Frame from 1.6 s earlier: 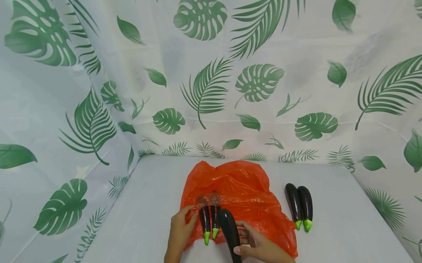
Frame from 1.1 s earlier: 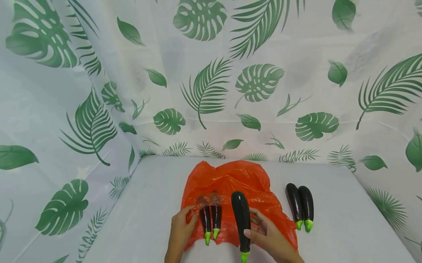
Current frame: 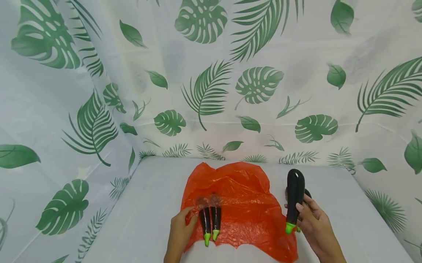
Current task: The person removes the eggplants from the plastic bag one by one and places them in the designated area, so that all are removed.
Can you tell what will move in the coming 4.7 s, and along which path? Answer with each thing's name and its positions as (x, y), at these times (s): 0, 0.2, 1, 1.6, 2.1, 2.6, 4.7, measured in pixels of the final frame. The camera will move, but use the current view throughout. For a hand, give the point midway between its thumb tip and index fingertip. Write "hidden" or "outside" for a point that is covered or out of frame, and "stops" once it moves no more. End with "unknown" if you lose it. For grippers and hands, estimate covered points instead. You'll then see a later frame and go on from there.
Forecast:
dark purple eggplant with green stem: (294, 199) (303, 199) (319, 202) (323, 207) (321, 209) hidden (318, 209)
right hand: (303, 196) (312, 197) (327, 198) (332, 206) (330, 210) unknown

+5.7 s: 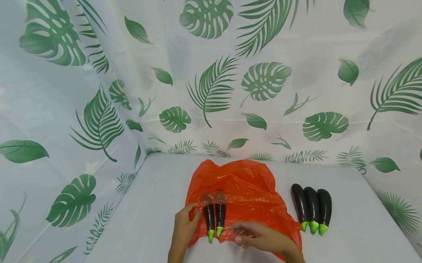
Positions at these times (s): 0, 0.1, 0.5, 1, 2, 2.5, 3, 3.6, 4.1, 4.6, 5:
dark purple eggplant with green stem: (220, 213) (220, 213) (220, 213) (220, 213) (220, 213) (220, 213) (221, 213) (222, 213) (224, 217) (224, 231) (224, 243)
right hand: (242, 233) (239, 229) (239, 218) (237, 216) (229, 212) (225, 215) (226, 215) (229, 214) (232, 217) (232, 229) (233, 245)

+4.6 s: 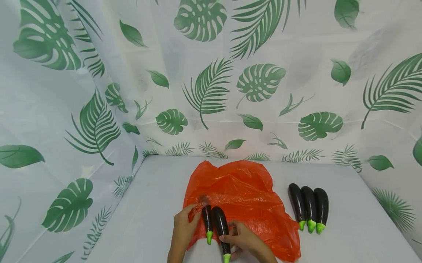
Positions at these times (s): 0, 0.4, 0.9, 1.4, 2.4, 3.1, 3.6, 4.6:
dark purple eggplant with green stem: (222, 232) (222, 244) (225, 240) (247, 224) (317, 201) (335, 208) (345, 212) (334, 211)
right hand: (230, 230) (231, 245) (237, 241) (257, 223) (324, 204) unknown

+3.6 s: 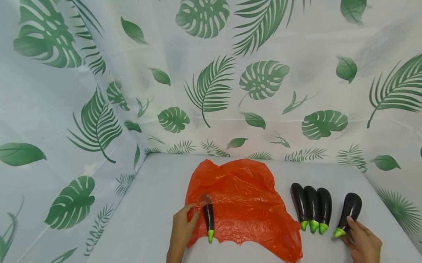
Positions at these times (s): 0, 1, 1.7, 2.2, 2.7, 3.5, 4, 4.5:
dark purple eggplant with green stem: (349, 213) (338, 211) stops
right hand: (354, 213) (349, 217) (347, 217) (347, 218) (348, 218) (350, 218) (346, 205) (264, 217)

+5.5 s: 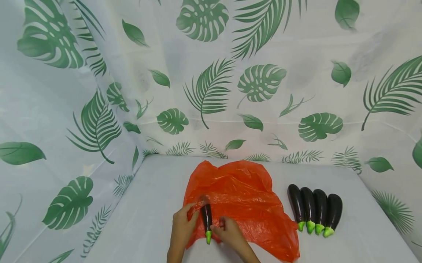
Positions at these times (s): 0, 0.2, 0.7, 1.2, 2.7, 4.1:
dark purple eggplant with green stem: (206, 217) (206, 217) (206, 217) (206, 217) (209, 221) (259, 210)
right hand: (221, 223) (219, 221) (215, 220) (213, 218) (215, 220) (267, 208)

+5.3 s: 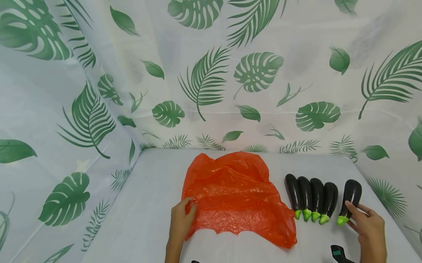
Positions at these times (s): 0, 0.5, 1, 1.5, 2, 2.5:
dark purple eggplant with green stem: (350, 200) (346, 206) (343, 206) (343, 205) (343, 206) hidden
right hand: (355, 200) (355, 210) (352, 209) stops

